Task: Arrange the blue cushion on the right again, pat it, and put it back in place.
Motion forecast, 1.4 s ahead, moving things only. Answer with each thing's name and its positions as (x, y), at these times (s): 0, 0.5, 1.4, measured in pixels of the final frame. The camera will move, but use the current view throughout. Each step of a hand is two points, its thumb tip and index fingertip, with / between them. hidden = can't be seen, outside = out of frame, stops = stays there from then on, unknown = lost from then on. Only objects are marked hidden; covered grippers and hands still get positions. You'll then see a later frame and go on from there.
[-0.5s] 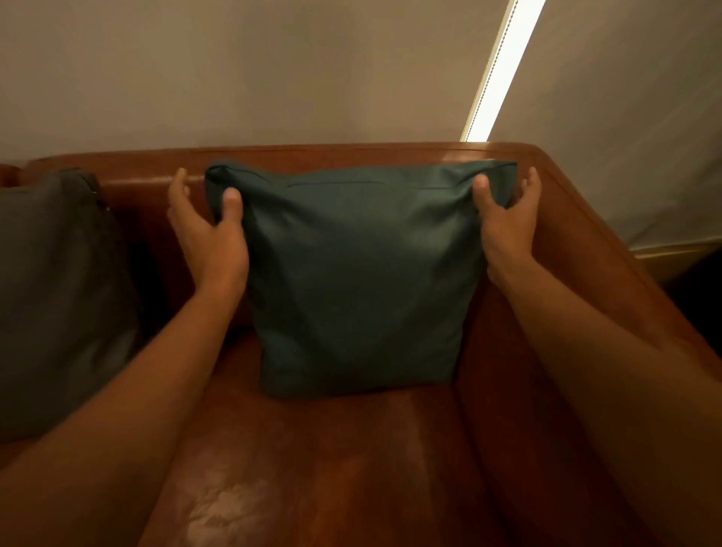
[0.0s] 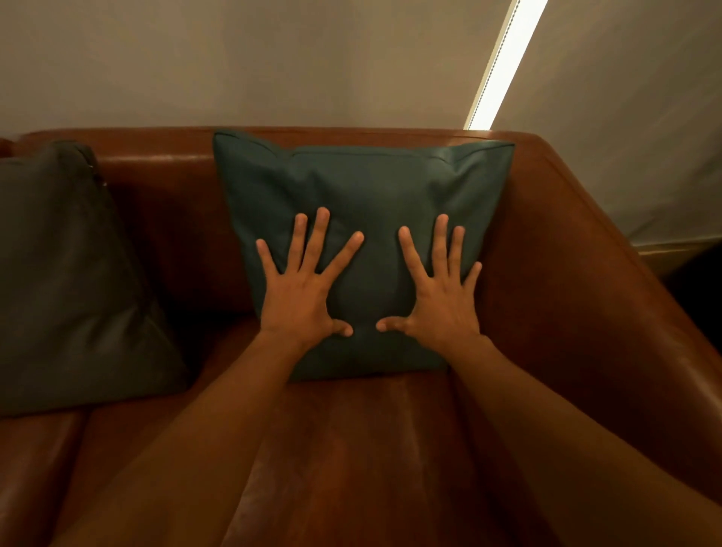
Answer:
left hand: (352, 337)/(351, 232) (352, 317)/(348, 220) (344, 281)/(334, 186)
right hand: (371, 328)/(409, 228) (367, 310)/(399, 215) (365, 290)/(403, 195)

